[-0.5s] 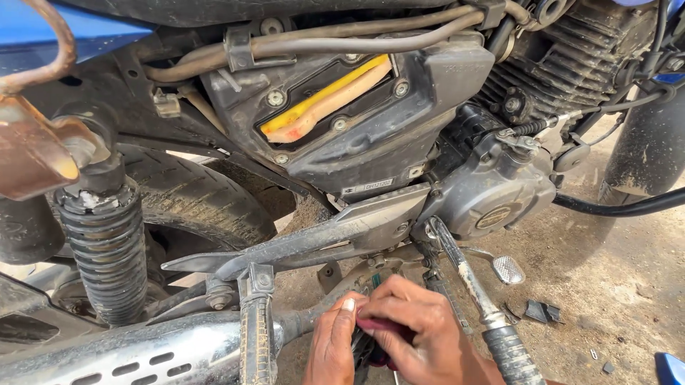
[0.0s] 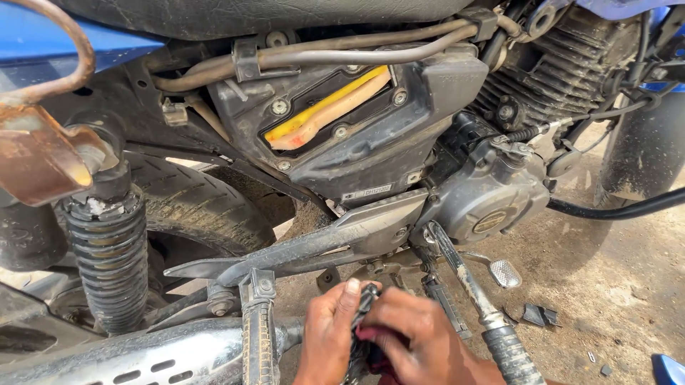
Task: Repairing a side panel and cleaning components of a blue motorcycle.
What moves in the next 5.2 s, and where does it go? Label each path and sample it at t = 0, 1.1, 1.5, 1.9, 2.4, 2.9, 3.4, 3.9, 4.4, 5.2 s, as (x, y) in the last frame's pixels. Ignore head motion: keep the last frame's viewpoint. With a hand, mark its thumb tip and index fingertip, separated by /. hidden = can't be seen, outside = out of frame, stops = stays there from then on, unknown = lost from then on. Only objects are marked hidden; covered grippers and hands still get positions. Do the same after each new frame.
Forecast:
black ribbed plastic air filter cover: (362, 340) (381, 338) (377, 341) (377, 342) (377, 337) (373, 330) (374, 324) (364, 303) (360, 296) (358, 294)
maroon and navy striped cloth: (375, 348) (416, 308) (411, 307) (413, 310) (429, 351) (430, 373) (414, 319) (408, 357) (402, 354) (399, 357)
left hand: (347, 283)/(376, 293) (385, 290)/(391, 290) (375, 291)/(374, 287) (374, 287)/(378, 287) (375, 282)/(381, 284) (361, 268)/(369, 271) (342, 257)/(374, 264) (318, 245)/(356, 239) (328, 243)/(358, 237) (327, 244)/(352, 234)
right hand: (375, 339)/(368, 329) (403, 301)/(404, 286) (396, 302)/(400, 293) (396, 313)/(402, 306) (414, 351)/(422, 348) (422, 373)/(428, 370) (397, 321)/(401, 309) (411, 351)/(403, 336) (395, 358)/(394, 334) (393, 335)/(391, 323)

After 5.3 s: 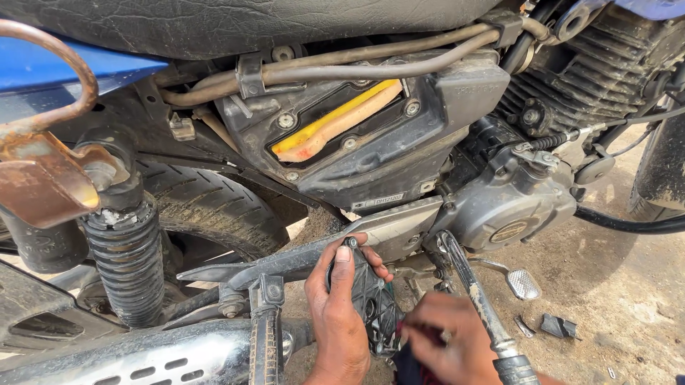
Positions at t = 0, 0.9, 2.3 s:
maroon and navy striped cloth: (413, 361) (429, 365) (438, 350)
right hand: (402, 341)/(402, 332) (414, 349)/(415, 345) (418, 326)/(415, 326)

